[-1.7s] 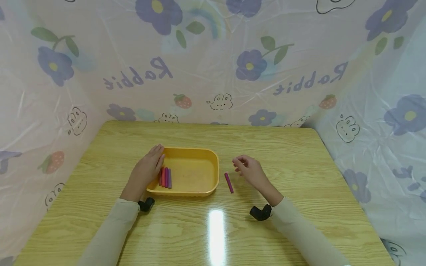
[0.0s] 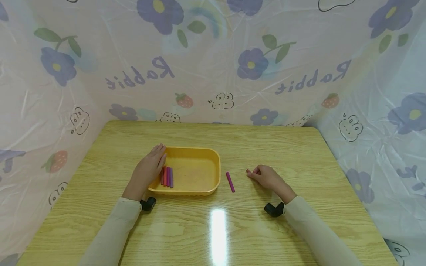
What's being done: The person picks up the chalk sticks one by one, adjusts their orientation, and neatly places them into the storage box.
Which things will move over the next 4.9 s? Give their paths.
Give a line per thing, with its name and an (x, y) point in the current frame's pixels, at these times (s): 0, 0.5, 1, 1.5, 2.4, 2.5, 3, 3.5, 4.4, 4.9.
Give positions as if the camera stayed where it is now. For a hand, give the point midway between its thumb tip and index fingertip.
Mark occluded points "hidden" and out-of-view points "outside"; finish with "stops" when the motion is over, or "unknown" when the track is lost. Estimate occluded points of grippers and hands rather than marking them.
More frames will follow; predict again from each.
dusty pink chalk stick: (252, 175) (250, 173) (247, 170) (242, 168) (232, 166) (230, 165) (221, 165) (206, 166) (190, 169) (181, 171)
right hand: (254, 176) (252, 175) (247, 169) (243, 167) (233, 164) (232, 164) (222, 165) (208, 167) (189, 168) (182, 170)

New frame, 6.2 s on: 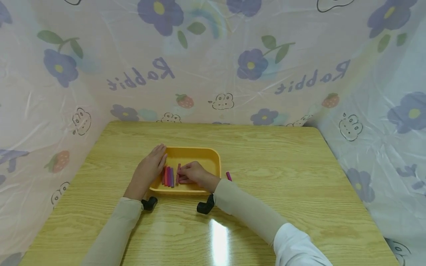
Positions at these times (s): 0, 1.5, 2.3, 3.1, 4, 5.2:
right hand: (178, 173) (178, 173) (179, 173) (180, 167) (190, 159) (236, 171)

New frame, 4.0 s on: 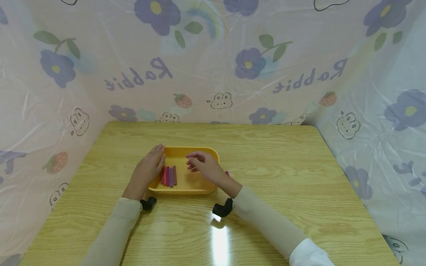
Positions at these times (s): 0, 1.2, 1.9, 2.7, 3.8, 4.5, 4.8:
magenta chalk stick: (230, 181) (230, 181) (230, 181) (229, 180) (229, 177) (229, 167) (230, 162)
right hand: (189, 159) (235, 170) (231, 181) (229, 182) (230, 175) (231, 165) (232, 161)

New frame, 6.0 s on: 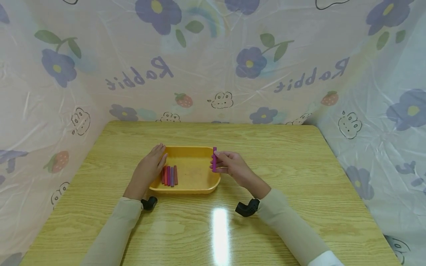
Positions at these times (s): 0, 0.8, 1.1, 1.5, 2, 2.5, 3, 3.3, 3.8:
magenta chalk stick: (214, 160) (196, 162) (190, 164) (185, 167) (182, 171) (182, 172) (182, 174) (181, 174) (178, 175)
right hand: (215, 157) (195, 160) (189, 161) (184, 165) (181, 168) (181, 170) stops

